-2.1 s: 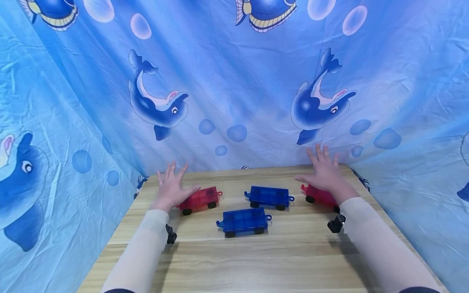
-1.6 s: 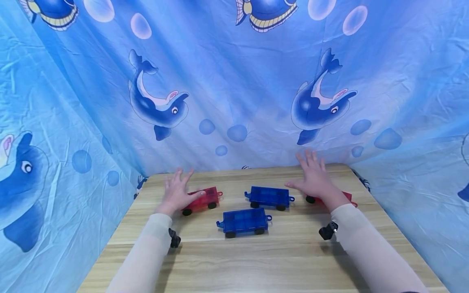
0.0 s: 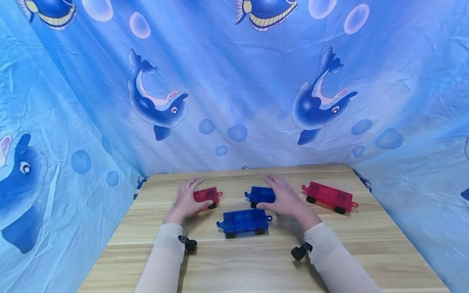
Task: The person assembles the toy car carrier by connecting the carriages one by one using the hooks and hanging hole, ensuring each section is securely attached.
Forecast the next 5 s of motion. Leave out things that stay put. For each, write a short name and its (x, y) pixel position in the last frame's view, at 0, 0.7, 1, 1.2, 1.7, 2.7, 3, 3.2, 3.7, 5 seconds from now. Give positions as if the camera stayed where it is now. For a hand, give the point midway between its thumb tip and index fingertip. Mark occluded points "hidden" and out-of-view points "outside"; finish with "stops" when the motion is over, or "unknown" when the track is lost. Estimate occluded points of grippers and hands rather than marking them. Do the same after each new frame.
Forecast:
red toy carriage: (199, 199) (199, 199) (198, 199) (198, 200) (194, 199) (190, 198) (190, 198) (190, 198) stops
blue toy carriage: (245, 221) (245, 221) (244, 222) (243, 222) (242, 221) (240, 211) (238, 207) (238, 205) (237, 200) (235, 200)
left hand: (203, 191) (204, 197) (203, 199) (202, 198) (198, 198) (194, 196) (194, 197) (194, 197) (197, 198) (198, 198)
right hand: (256, 191) (244, 216) (242, 221) (241, 224) (240, 222) (235, 211) (234, 208) (234, 206) (233, 203) (231, 202)

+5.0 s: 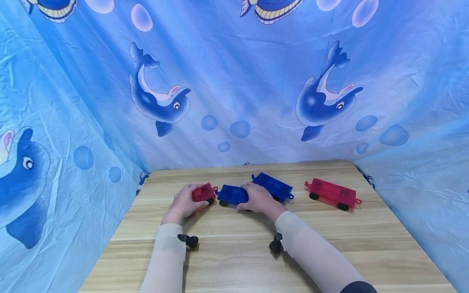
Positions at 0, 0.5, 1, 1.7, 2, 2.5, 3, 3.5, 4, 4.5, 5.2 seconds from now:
red toy carriage: (196, 195) (196, 195) (197, 195) (197, 196) (196, 196) (196, 198) (194, 199) (192, 199) (188, 200) (185, 200) (179, 202)
blue toy carriage: (238, 196) (238, 196) (238, 196) (238, 195) (238, 196) (238, 196) (238, 197) (236, 198) (233, 198) (230, 198) (223, 198)
left hand: (201, 195) (200, 194) (201, 195) (201, 195) (201, 196) (200, 198) (197, 200) (194, 199) (190, 200) (186, 200) (180, 201)
right hand: (234, 198) (234, 198) (234, 198) (234, 198) (234, 198) (234, 198) (236, 198) (247, 195) (262, 183) (268, 185) (270, 188)

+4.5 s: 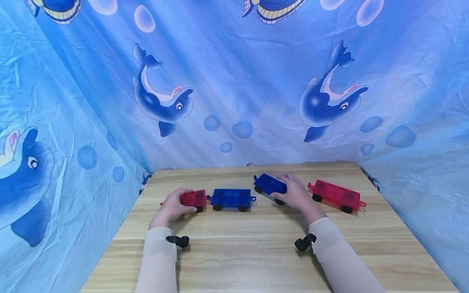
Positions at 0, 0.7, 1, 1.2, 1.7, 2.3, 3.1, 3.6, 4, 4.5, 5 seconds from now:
red toy carriage: (187, 200) (180, 202) (180, 203) (180, 203) (180, 203) (180, 203) (180, 203) (180, 203) (180, 203) (176, 204) (174, 204)
blue toy carriage: (232, 199) (225, 198) (225, 199) (225, 199) (225, 199) (225, 199) (226, 199) (225, 199) (224, 199) (221, 197) (219, 196)
left hand: (188, 201) (182, 202) (181, 198) (181, 192) (183, 184) (215, 185) (235, 198) (237, 200) (235, 200) (232, 197) (230, 196)

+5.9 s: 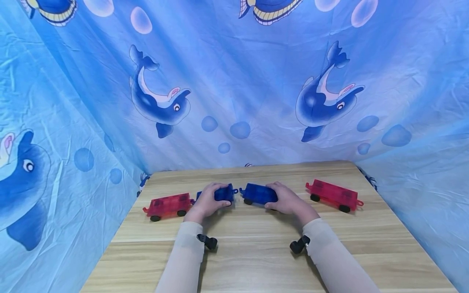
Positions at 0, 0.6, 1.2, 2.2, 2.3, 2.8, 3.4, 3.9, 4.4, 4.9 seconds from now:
right hand: (262, 196) (257, 198) (254, 199) (255, 199) (255, 199) (254, 200) (256, 199) (260, 196) (262, 194) (276, 183)

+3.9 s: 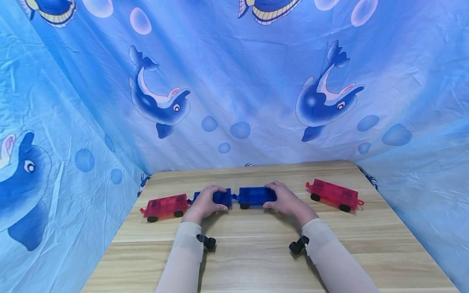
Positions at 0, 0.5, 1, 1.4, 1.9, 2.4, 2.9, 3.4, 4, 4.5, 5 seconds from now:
right hand: (260, 196) (262, 194) (277, 183) (289, 177) (309, 177) (320, 181) (320, 187) stops

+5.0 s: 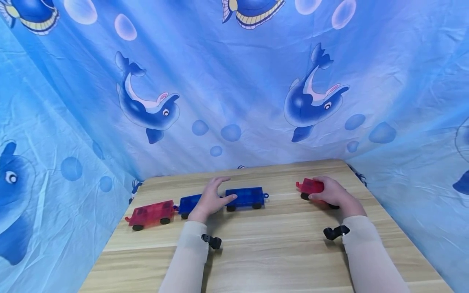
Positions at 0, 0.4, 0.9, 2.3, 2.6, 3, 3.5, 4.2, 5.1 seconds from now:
red toy carriage: (322, 191) (321, 191) (319, 191) (315, 191) (313, 191) (308, 192) (302, 193) (297, 194) (289, 195)
left hand: (229, 187) (242, 191) (250, 193) (254, 198) stops
right hand: (310, 189) (309, 188) (307, 189) (304, 189) (302, 189) (297, 190) (290, 191) (285, 193) (277, 195)

